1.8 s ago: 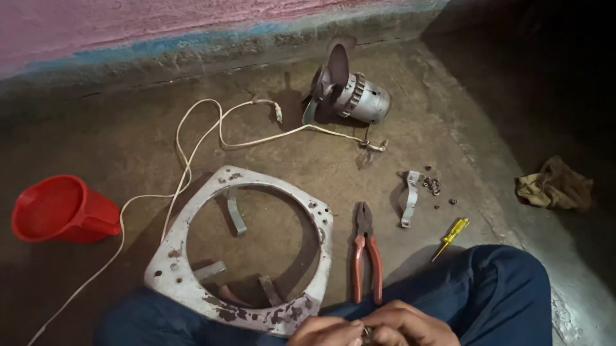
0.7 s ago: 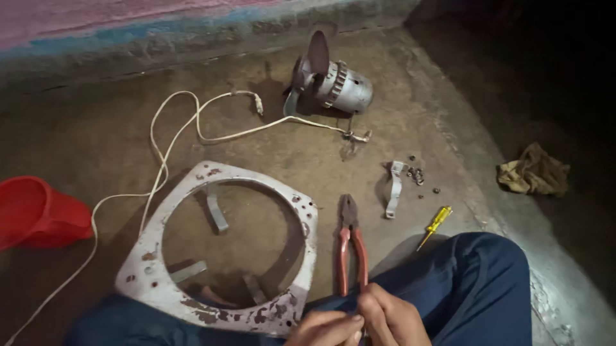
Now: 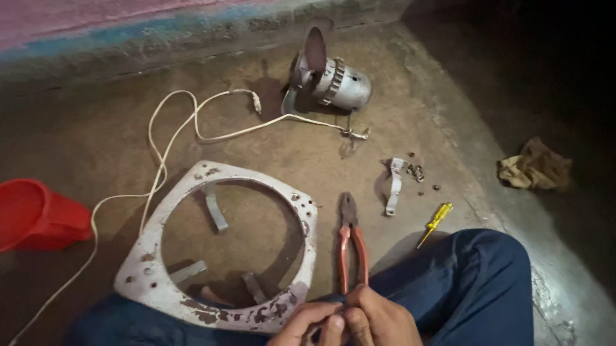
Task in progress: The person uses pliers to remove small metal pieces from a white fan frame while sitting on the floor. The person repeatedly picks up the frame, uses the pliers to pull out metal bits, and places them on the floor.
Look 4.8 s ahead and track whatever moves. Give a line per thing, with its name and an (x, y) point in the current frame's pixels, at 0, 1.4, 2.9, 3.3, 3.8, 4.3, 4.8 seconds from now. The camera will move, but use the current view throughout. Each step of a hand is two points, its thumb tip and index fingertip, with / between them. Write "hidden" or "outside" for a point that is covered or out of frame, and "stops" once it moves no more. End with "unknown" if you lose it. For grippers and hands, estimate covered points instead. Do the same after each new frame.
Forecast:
white metal fan frame: (220, 246) (220, 246) (220, 246) (217, 250) (254, 217) (246, 208) (223, 217)
left hand: (336, 316)/(334, 310) (348, 320)/(341, 318) (314, 252)/(304, 226) (105, 291)/(83, 280) (208, 289)/(199, 250) (298, 207)/(288, 192) (281, 221)/(283, 219)
right hand: (349, 310)/(351, 306) (363, 306)/(362, 319) (329, 223)/(325, 245) (373, 204)/(376, 197) (249, 322)/(252, 267) (294, 264)/(290, 239) (345, 236)/(355, 231)

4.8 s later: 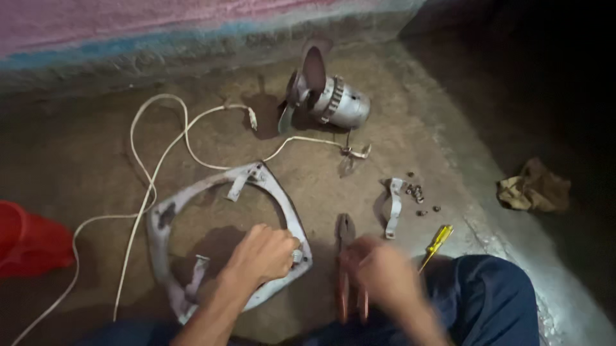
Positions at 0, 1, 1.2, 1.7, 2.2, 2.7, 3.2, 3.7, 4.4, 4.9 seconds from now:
white metal fan frame: (229, 240) (226, 230) (226, 232) (237, 229) (250, 224) (248, 226) (258, 229) (260, 227) (259, 233) (268, 232)
yellow screwdriver: (436, 246) (301, 248) (293, 250) (267, 258) (288, 250) (286, 252) (296, 252) (303, 254) (310, 254) (314, 254)
left hand: (291, 248)/(292, 245) (288, 261)/(280, 251) (292, 260)/(282, 255) (288, 245)/(293, 244) (301, 238)/(302, 240) (301, 228)/(292, 248) (310, 239)/(306, 245) (318, 240)/(312, 251) (316, 244)/(311, 251) (326, 247)/(320, 247)
right hand: (355, 263)/(364, 257) (321, 240)/(326, 231) (312, 240)/(320, 229) (284, 253)/(298, 250) (305, 239)/(318, 242) (319, 253)/(319, 248) (315, 249)/(328, 246) (337, 263)/(335, 253) (340, 267)/(342, 258) (331, 260)/(347, 264)

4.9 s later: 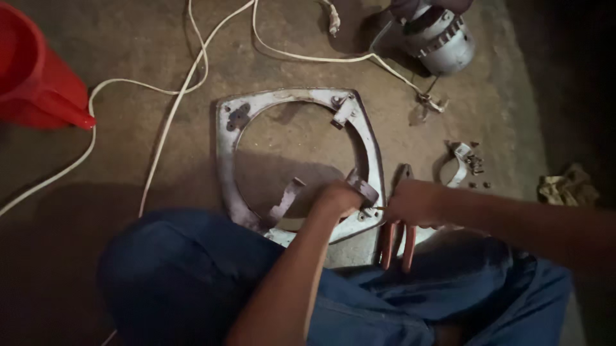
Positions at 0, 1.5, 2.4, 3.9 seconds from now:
white metal fan frame: (298, 165) (403, 150) (490, 136) outside
yellow screwdriver: (382, 209) (450, 210) (440, 212) hidden
red-handled pliers: (399, 221) (399, 221) (404, 222) (366, 254)
left hand: (365, 201)/(353, 198) (489, 221)/(455, 143) (430, 151)/(421, 96) (555, 241)/(613, 188)
right hand: (388, 219)/(404, 228) (415, 230)/(450, 209) (415, 242)/(440, 222) (400, 264)/(380, 274)

